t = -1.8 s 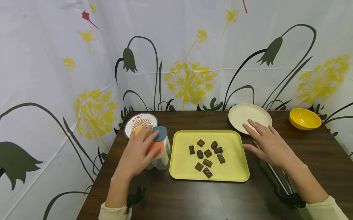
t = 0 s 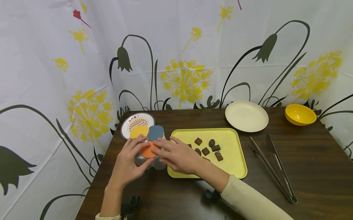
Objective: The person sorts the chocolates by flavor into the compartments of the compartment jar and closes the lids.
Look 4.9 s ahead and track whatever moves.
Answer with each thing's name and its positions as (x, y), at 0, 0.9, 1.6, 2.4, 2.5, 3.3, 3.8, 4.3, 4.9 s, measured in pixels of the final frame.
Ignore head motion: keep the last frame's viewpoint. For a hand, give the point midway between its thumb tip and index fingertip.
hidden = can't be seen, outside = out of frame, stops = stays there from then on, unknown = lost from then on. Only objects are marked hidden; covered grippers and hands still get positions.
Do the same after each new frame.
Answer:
orange jar lid: (148, 150) (148, 150) (150, 151) (150, 151) (149, 151) (149, 150) (148, 149) (148, 146) (148, 142)
left hand: (147, 151) (146, 151) (146, 150) (146, 150) (146, 150) (147, 147) (147, 146) (144, 143) (142, 141)
right hand: (151, 155) (148, 152) (148, 151) (148, 150) (148, 150) (148, 150) (148, 149) (149, 145) (151, 144)

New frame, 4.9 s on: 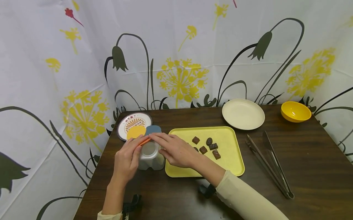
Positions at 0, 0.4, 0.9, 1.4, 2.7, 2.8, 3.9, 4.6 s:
metal tongs: (270, 164) (270, 164) (270, 164) (270, 164) (270, 164) (264, 150) (265, 152) (266, 148)
right hand: (148, 144) (149, 144) (151, 145) (170, 146) (254, 150) (255, 151) (261, 154) (262, 150)

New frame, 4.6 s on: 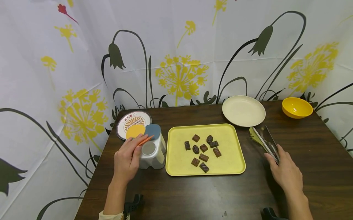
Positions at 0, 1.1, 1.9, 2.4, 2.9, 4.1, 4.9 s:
metal tongs: (269, 150) (235, 153) (233, 157) (233, 157) (234, 156) (233, 151) (218, 147)
rectangular ridged brown chocolate: (217, 152) (217, 152) (217, 152) (217, 152) (217, 149) (218, 145) (199, 142)
right hand: (263, 148) (234, 157) (232, 162) (233, 161) (233, 160) (237, 158) (220, 153)

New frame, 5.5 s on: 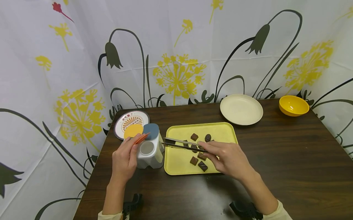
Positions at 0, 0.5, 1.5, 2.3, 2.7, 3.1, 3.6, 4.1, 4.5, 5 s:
metal tongs: (189, 146) (170, 148) (168, 151) (207, 135) (217, 146) (220, 154) (221, 157) (220, 157) (220, 157) (218, 153)
rectangular ridged brown chocolate: (170, 142) (150, 146) hidden hidden hidden hidden hidden hidden hidden hidden
rectangular brown chocolate: (202, 156) (202, 156) (202, 156) (202, 156) (202, 156) (202, 156) (202, 156) (203, 154) (203, 153) (201, 148)
right hand: (193, 149) (174, 150) (170, 152) (208, 140) (217, 150) (220, 158) (221, 160) (220, 159) (221, 158) (222, 156)

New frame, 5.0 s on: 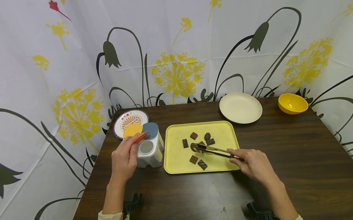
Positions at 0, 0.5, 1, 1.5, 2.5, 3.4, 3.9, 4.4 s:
metal tongs: (217, 152) (210, 147) (192, 146) (174, 146) (167, 148) (187, 147) (217, 137) (248, 138)
rectangular brown chocolate: (200, 147) (191, 143) (172, 144) (153, 145) hidden hidden hidden hidden
right hand: (221, 154) (215, 150) (197, 148) (179, 148) (171, 148) (188, 149) (216, 143) (245, 143)

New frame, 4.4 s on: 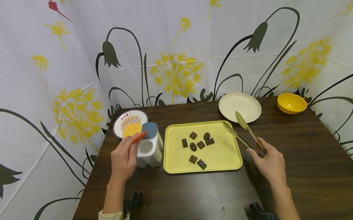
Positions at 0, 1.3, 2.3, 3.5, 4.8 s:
orange jar lid: (140, 136) (140, 136) (140, 137) (141, 140) (142, 146)
metal tongs: (247, 137) (269, 150) (269, 150) (271, 155) (271, 155)
left hand: (132, 138) (132, 138) (132, 138) (134, 140) (138, 143)
right hand: (244, 142) (265, 154) (268, 151) (180, 151) (143, 151)

